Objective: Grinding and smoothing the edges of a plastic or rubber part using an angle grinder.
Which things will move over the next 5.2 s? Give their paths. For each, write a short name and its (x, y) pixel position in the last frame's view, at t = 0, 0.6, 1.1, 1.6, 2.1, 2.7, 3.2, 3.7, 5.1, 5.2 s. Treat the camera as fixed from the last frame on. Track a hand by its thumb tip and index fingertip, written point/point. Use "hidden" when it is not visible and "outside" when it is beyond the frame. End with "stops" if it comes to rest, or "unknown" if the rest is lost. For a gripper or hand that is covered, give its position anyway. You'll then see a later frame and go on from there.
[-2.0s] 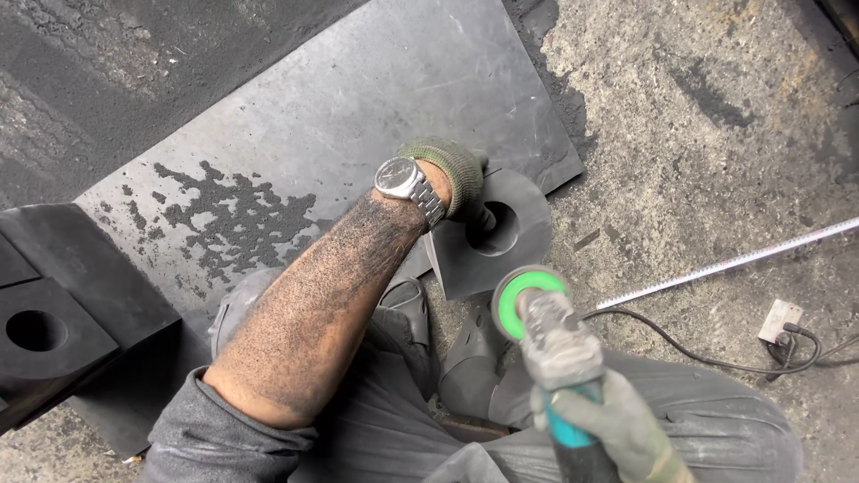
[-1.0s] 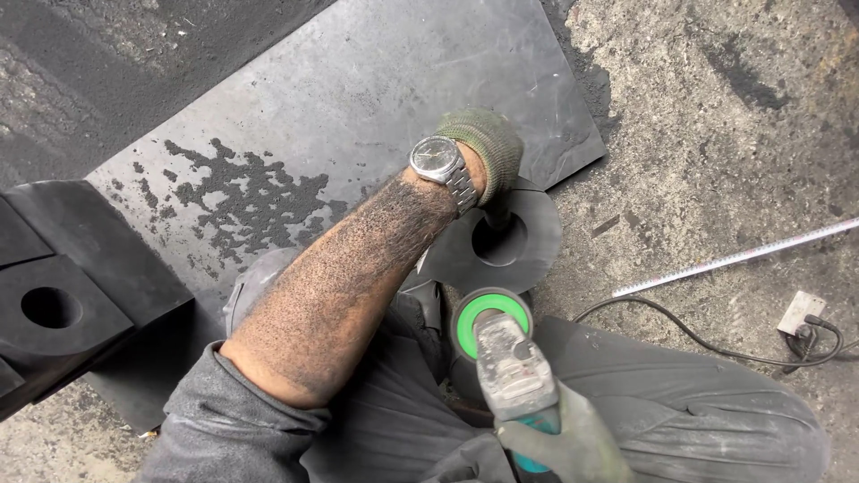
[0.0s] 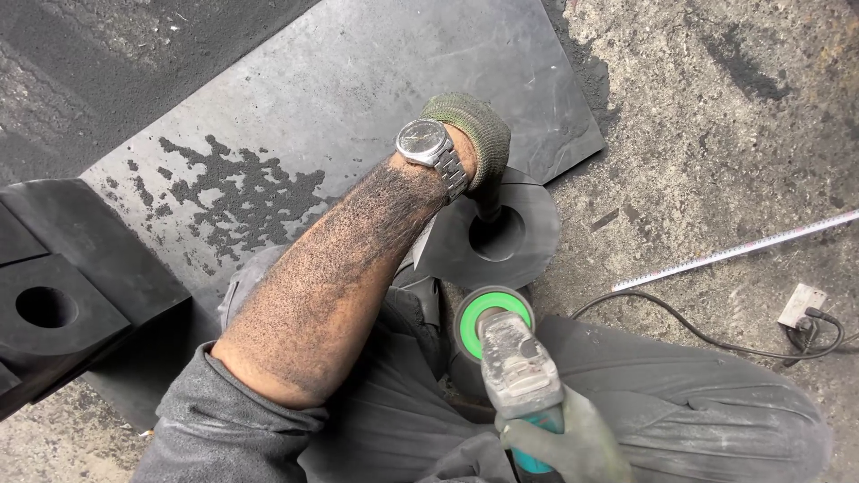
teal angle grinder with green disc: (519, 380) (558, 365) (579, 347) (586, 342) (584, 340) (577, 353) (635, 331) (536, 372) (528, 349) (511, 358)
dark rubber block with round hole: (490, 236) (489, 243) (490, 244) (483, 249) (479, 249) (477, 245) (481, 243) (471, 234) stops
left hand: (481, 156)/(487, 145) (484, 159)/(491, 146) (478, 151)/(487, 141) (486, 160)/(493, 150) (475, 167)/(482, 157) (464, 171)/(462, 163) (466, 177)/(452, 176) (519, 172)/(512, 169) (499, 153)/(506, 140) (495, 154)/(497, 149)
right hand: (504, 419)/(506, 386) (543, 404)/(542, 377) (565, 387)/(563, 365) (577, 384)/(569, 355) (572, 378)/(563, 356) (565, 393)/(555, 366) (628, 348)/(608, 320) (515, 419)/(522, 377) (510, 390)/(512, 362) (500, 397)/(506, 352)

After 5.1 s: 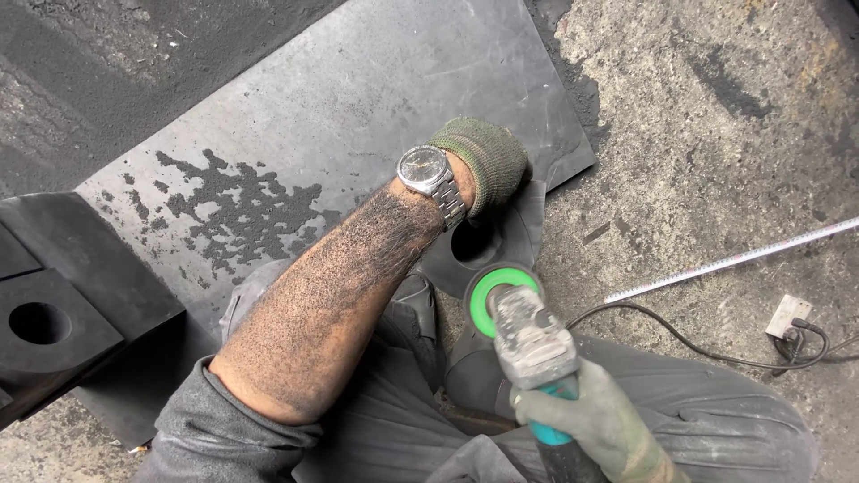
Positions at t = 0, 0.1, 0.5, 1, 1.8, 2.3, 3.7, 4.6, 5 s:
teal angle grinder with green disc: (538, 364) (521, 372) (528, 367) (512, 377) (520, 370) (571, 382) (562, 359) (529, 321) (532, 317)
dark rubber block with round hole: (483, 241) (482, 243) (489, 243) (488, 240) (485, 242) (494, 235) (494, 267) stops
left hand: (509, 168)/(515, 155) (505, 169)/(506, 164) (494, 172)/(494, 163) (490, 164)/(501, 151) (489, 166)/(491, 157) (480, 177)/(475, 172) (560, 463)/(574, 438) (552, 424)/(556, 387) (556, 415)/(562, 394)
right hand: (521, 404)/(521, 376) (511, 412)/(515, 366) (515, 409)/(512, 368) (496, 417)/(502, 369) (507, 412)/(510, 368) (556, 436)/(547, 410) (560, 401)/(563, 358) (526, 346)/(537, 326) (529, 339)/(538, 332)

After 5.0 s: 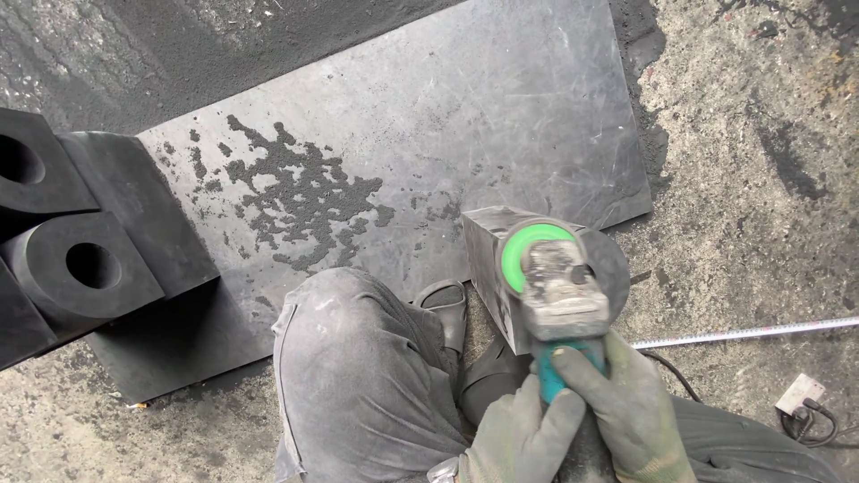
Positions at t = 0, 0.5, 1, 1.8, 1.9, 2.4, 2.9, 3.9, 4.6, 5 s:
teal angle grinder with green disc: (564, 323) (561, 332) (568, 323) (631, 353) (623, 353) (601, 330) (585, 319) (616, 345) (536, 317) (557, 322)
left hand: (574, 416)/(582, 398) (557, 418)/(567, 397) (552, 414)/(563, 383) (629, 463)/(585, 415) (615, 450)/(577, 404) (595, 422)/(574, 381) (584, 403)/(563, 369) (586, 448)/(599, 423) (554, 398)/(547, 371) (562, 411)/(549, 381)
right hand: (560, 344)/(564, 338) (561, 359)/(559, 333) (565, 353)/(556, 330) (644, 397)/(602, 366) (633, 401)/(598, 362) (602, 372)/(574, 343) (583, 358)/(565, 333) (614, 385)/(583, 358) (543, 359)/(527, 335) (557, 368)/(542, 344)

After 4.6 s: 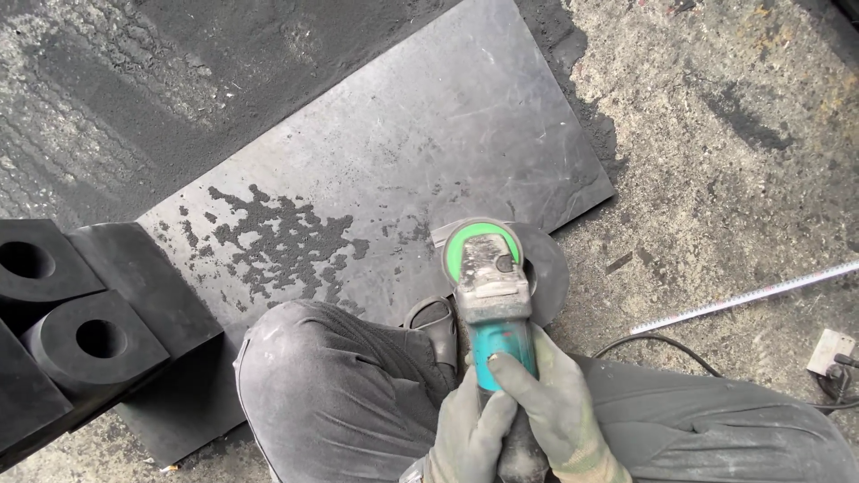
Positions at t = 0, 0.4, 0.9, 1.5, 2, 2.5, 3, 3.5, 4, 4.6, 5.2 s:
teal angle grinder with green disc: (494, 315) (520, 318) (518, 329) (545, 305) (515, 320) (521, 328) (542, 339) (543, 318) (529, 324) (519, 323) (537, 318)
left hand: (514, 392)/(513, 367) (529, 404)/(521, 376) (534, 415)/(521, 365) (554, 399)/(531, 360) (537, 413)/(527, 369) (538, 424)/(526, 371) (552, 432)/(532, 375) (550, 432)/(553, 402) (536, 427)/(542, 402) (529, 418)/(518, 368) (539, 414)/(525, 362)
right hand: (501, 355)/(490, 334) (521, 362)/(511, 340) (522, 376)/(514, 350) (543, 348)/(526, 332) (520, 360)/(516, 339) (525, 380)/(524, 347) (548, 392)/(540, 359) (546, 366)/(530, 342) (530, 372)/(519, 345) (521, 370)/(514, 344) (539, 367)/(525, 340)

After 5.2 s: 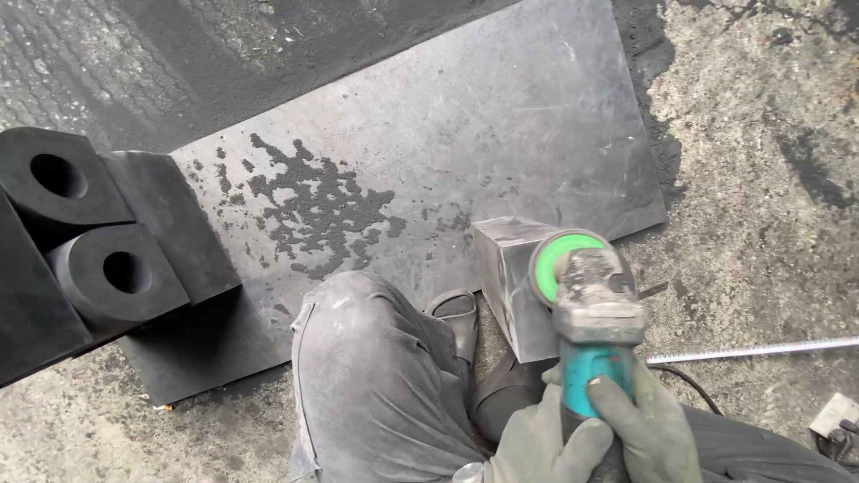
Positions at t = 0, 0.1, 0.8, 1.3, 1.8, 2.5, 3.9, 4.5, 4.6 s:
teal angle grinder with green disc: (596, 331) (576, 340) (643, 357) (649, 379) (590, 360) (571, 388) (640, 392) (634, 377) (621, 356)
left hand: (593, 428)/(572, 372) (589, 431)/(572, 372) (629, 468)/(611, 416) outside/(608, 389) (593, 463)/(568, 424) outside/(575, 439) outside/(618, 454) (622, 467)/(595, 400) (605, 464)/(598, 418)
right hand: (595, 381)/(576, 351) (575, 382)/(563, 357) (651, 398)/(618, 365) (661, 401)/(614, 388) (587, 387)/(567, 374) (572, 420)/(560, 394) (641, 419)/(610, 406) (637, 395)/(601, 383) (620, 375)/(592, 361)

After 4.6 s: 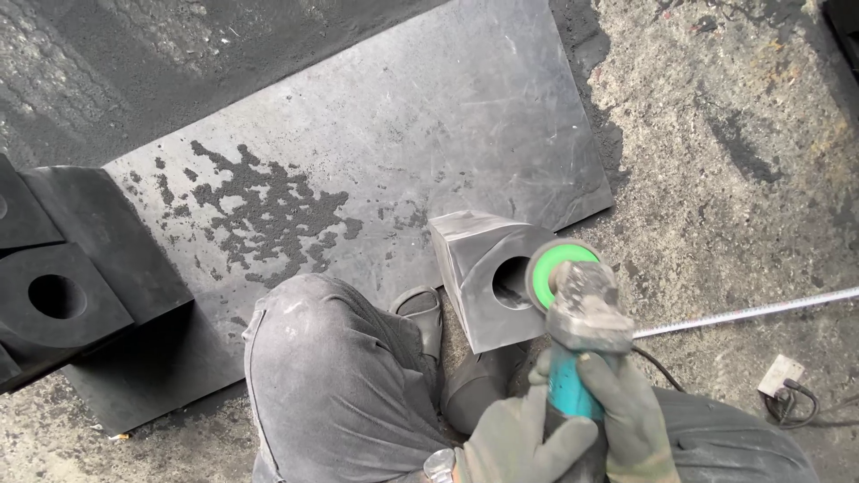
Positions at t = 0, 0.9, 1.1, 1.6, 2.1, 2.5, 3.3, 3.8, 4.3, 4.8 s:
teal angle grinder with green disc: (585, 337) (560, 334) (569, 330) (573, 329) (541, 347) (544, 348) (567, 334) (573, 327) (571, 328) (564, 335)
left hand: (577, 444)/(569, 400) (566, 443)/(572, 426) (574, 441)/(579, 422) (570, 444)/(580, 422) (550, 438)/(539, 405) (551, 440)/(544, 411) (558, 431)/(555, 405) (559, 427)/(574, 417) (568, 439)/(579, 419) (563, 443)/(575, 423)
right hand: (585, 356)/(559, 345) (560, 354)/(537, 344) (574, 351)/(545, 344) (574, 344)/(549, 341) (534, 370)/(517, 363) (539, 370)/(524, 358) (566, 350)/(544, 340) (576, 341)/(547, 342) (574, 347)/(544, 342) (564, 355)/(538, 346)

